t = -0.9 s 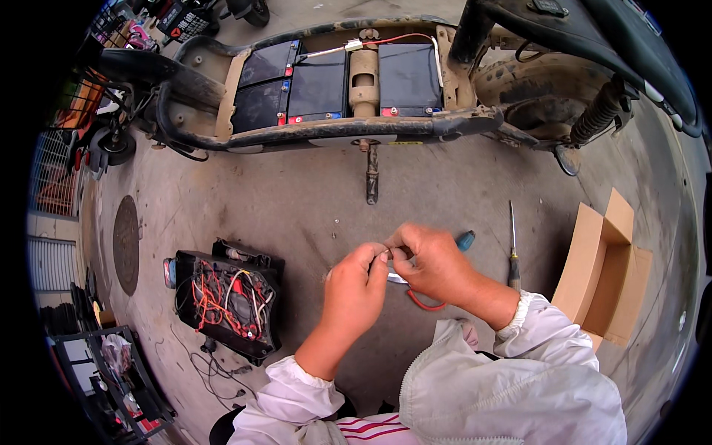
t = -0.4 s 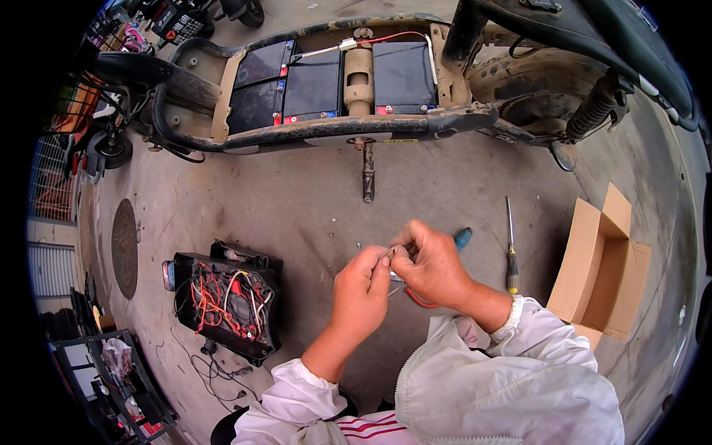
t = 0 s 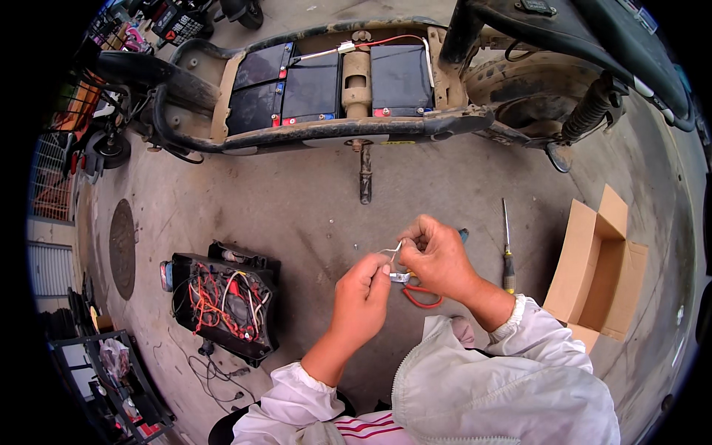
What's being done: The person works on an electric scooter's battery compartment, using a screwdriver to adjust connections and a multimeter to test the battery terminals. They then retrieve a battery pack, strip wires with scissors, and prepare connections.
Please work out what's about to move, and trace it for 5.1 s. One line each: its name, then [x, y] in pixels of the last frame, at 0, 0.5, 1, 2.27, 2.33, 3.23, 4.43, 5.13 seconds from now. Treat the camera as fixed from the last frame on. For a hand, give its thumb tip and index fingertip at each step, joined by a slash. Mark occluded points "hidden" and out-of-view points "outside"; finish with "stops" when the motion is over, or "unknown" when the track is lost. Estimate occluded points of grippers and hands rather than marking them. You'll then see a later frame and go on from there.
white wire: [396, 249] [389, 246] [399, 248] [401, 247] [396, 244] [419, 261] [411, 258] [411, 232]
white wire: hidden hidden hidden hidden hidden [393, 254] hidden [415, 291]
left hand: [384, 266]/[390, 268] [384, 258]/[392, 268] [400, 265]/[390, 277] [338, 236]/[355, 267] [335, 233]/[351, 265] [350, 239]/[356, 272] [397, 270]/[393, 265] [403, 294]/[397, 292]
right hand: [400, 243]/[402, 243] [391, 245]/[376, 252] [398, 236]/[388, 248] [412, 216]/[396, 223] [416, 213]/[400, 216] [429, 218]/[416, 225] [425, 213]/[402, 212] [411, 236]/[394, 243]

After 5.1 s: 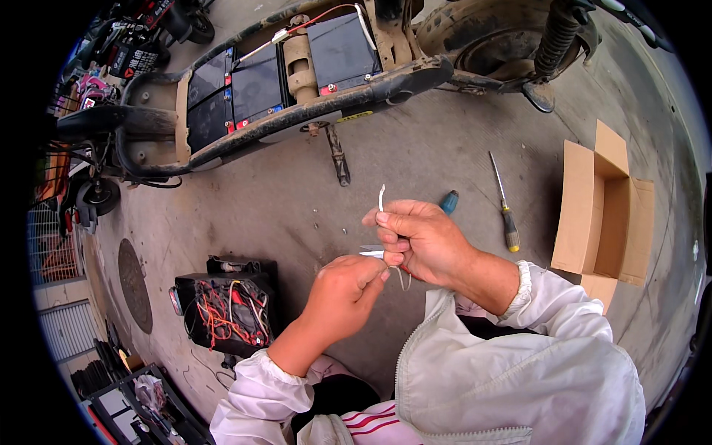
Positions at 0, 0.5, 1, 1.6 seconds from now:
white wire: [382, 208] [393, 215] [371, 259] [360, 224]
white wire: [398, 270] [374, 297] [354, 264] [366, 254]
left hand: [387, 275]/[381, 274] [326, 276]/[326, 275] [345, 272]/[346, 274] [346, 267]/[346, 263]
right hand: [382, 212]/[367, 223] [389, 224]/[382, 220] [361, 271]/[364, 263] [359, 265]/[362, 254]

